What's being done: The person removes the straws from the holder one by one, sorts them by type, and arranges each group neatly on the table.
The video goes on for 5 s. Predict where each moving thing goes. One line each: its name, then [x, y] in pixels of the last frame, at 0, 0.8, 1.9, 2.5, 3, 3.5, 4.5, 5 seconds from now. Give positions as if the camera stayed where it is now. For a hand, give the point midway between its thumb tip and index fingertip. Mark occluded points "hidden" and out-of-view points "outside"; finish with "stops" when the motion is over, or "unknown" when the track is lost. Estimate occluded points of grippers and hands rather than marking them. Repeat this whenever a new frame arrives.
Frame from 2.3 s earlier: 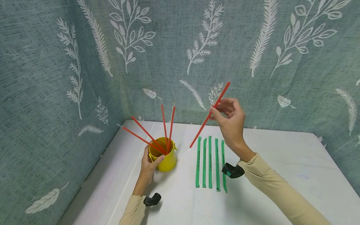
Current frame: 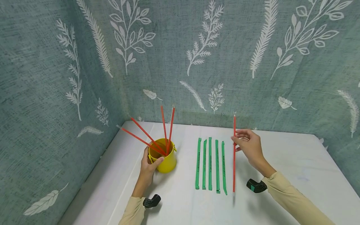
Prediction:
red wrapped straw: [235, 154] [235, 165] [234, 169] stops
right hand: [228, 134] [228, 146] [227, 152] [222, 147] [209, 142] [194, 136] [171, 128] [165, 128]

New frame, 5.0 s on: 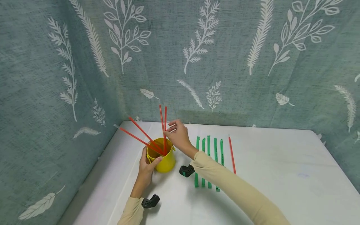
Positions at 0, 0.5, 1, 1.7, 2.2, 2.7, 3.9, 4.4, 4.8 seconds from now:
red wrapped straw: [165, 131] [166, 131] [169, 128] [173, 124] [179, 118] [195, 113] [229, 127] [236, 139] [240, 148]
right hand: [163, 128] [161, 129] [165, 125] [169, 120] [176, 113] [192, 109] [225, 118] [231, 126] [232, 134]

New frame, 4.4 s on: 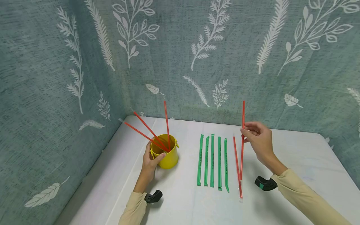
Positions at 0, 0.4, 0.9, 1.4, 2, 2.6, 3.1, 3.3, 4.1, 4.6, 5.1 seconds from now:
red wrapped straw: [242, 140] [246, 149] [249, 158] [252, 165] stops
right hand: [237, 126] [238, 134] [241, 143] [243, 149] [241, 154] [244, 154] [236, 147] [229, 144] [200, 134] [186, 130] [171, 124]

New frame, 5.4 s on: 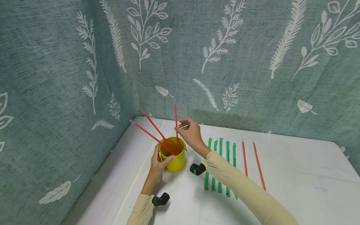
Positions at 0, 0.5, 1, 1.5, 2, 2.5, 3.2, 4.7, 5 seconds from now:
red wrapped straw: [177, 128] [177, 128] [180, 127] [185, 123] [197, 118] [220, 117] [250, 129] [275, 170] [276, 176]
right hand: [173, 125] [173, 127] [176, 126] [180, 121] [194, 115] [216, 114] [246, 122] [264, 153] [265, 160]

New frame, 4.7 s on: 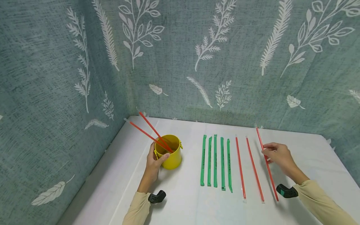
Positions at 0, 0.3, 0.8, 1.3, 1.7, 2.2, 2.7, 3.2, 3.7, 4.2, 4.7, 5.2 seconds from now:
red wrapped straw: [267, 164] [268, 169] [266, 169] [260, 169] stops
red wrapped straw: [156, 132] [156, 132] [156, 132] [156, 132] [156, 132] [156, 132] [156, 132] [156, 132] [156, 132] [155, 134] [160, 129] [170, 122]
right hand: [256, 148] [258, 154] [256, 156] [243, 147] [227, 137] [206, 129] [186, 126] [167, 129] [154, 132] [154, 136] [157, 131] [166, 124]

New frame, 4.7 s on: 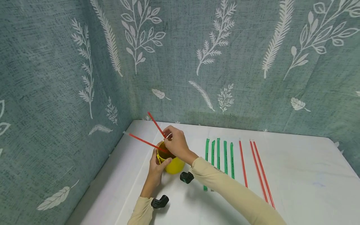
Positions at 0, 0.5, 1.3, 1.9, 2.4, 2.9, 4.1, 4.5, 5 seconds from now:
red wrapped straw: [162, 133] [172, 126] [190, 114] [213, 113] [226, 116] [243, 120] [267, 141] [271, 155] [274, 168]
right hand: [160, 135] [168, 128] [183, 117] [206, 115] [219, 118] [236, 121] [260, 136] [263, 145] [265, 158]

